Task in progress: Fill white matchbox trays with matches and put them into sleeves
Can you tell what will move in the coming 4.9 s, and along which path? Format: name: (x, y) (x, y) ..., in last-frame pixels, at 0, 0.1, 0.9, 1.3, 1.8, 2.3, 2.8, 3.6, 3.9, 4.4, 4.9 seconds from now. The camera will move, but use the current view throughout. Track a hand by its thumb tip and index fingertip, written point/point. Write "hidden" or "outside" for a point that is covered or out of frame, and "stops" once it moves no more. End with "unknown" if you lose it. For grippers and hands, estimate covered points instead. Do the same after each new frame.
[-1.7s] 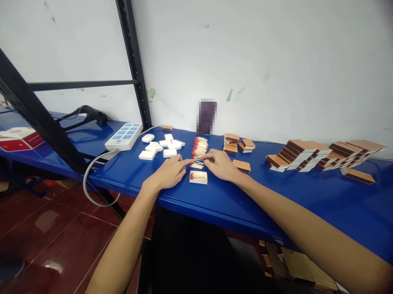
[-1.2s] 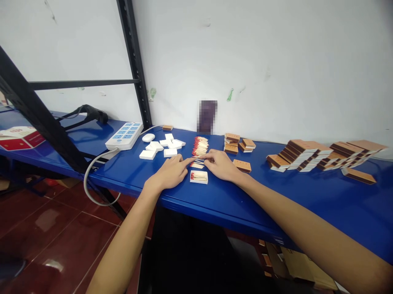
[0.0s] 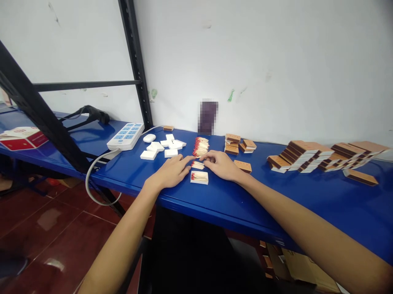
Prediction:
small bunch of red-tipped matches: (198, 165) (199, 166) (199, 163) (199, 163) (200, 173) (199, 173) (199, 173) hidden hidden hidden hidden
left hand: (191, 166)/(197, 158) (193, 166)/(198, 158) (196, 164)/(193, 163) (197, 164)/(193, 163) (197, 174)/(193, 176) (198, 182)/(196, 172) (198, 180)/(194, 174) (198, 180)/(196, 175) stops
right hand: (205, 162)/(199, 162) (202, 163)/(199, 163) (199, 164)/(200, 168) (201, 164)/(204, 165) (202, 176)/(205, 178) (203, 175)/(203, 177) (200, 176)/(205, 176) (203, 176)/(203, 172) (203, 175)/(202, 171) stops

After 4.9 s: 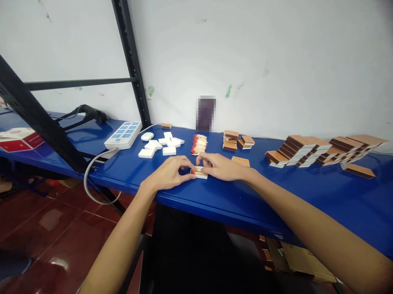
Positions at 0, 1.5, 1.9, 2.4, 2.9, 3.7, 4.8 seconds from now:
left hand: (196, 176)/(197, 173) (188, 161)/(191, 162) (186, 163)/(192, 161) (187, 165)/(195, 160) (188, 165)/(197, 160) (186, 165)/(197, 156) (186, 164)/(194, 161)
right hand: (202, 170)/(198, 167) (201, 157)/(204, 160) (201, 161)/(201, 163) (202, 160)/(202, 163) (202, 156)/(198, 159) (200, 157)/(200, 161) (200, 159)/(196, 160)

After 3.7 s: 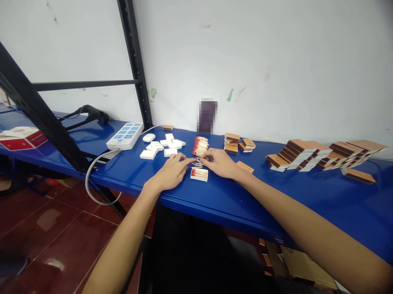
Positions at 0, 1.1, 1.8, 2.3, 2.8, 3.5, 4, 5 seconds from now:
left hand: (187, 166)/(198, 158) (187, 166)/(195, 163) (188, 166)/(195, 164) (189, 167)/(195, 162) (189, 167)/(197, 163) (188, 167)/(196, 162) (187, 168)/(198, 162) (188, 167)/(191, 166)

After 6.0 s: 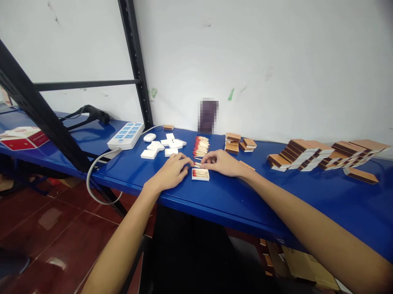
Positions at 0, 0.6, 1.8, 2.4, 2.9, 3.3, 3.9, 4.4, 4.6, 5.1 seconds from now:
brown matchbox sleeve: (247, 167) (247, 167) (247, 167) (247, 167) hidden hidden hidden (242, 167) (225, 181) (215, 175)
left hand: (187, 167)/(195, 166) (195, 164)/(198, 164) (198, 164)/(195, 165) (195, 164)/(194, 164) (194, 168)/(192, 169) (199, 172)/(199, 170) (199, 180)/(200, 174) (199, 179)/(201, 174) (198, 179)/(200, 169) (198, 180)/(204, 177)
right hand: (200, 166)/(201, 168) (201, 166)/(201, 166) (203, 163)/(205, 166) (204, 164)/(207, 167) (206, 167)/(208, 170) (207, 174)/(207, 178) (203, 175)/(204, 176) (240, 170)/(237, 161) (225, 185)/(220, 172) (214, 182)/(213, 172)

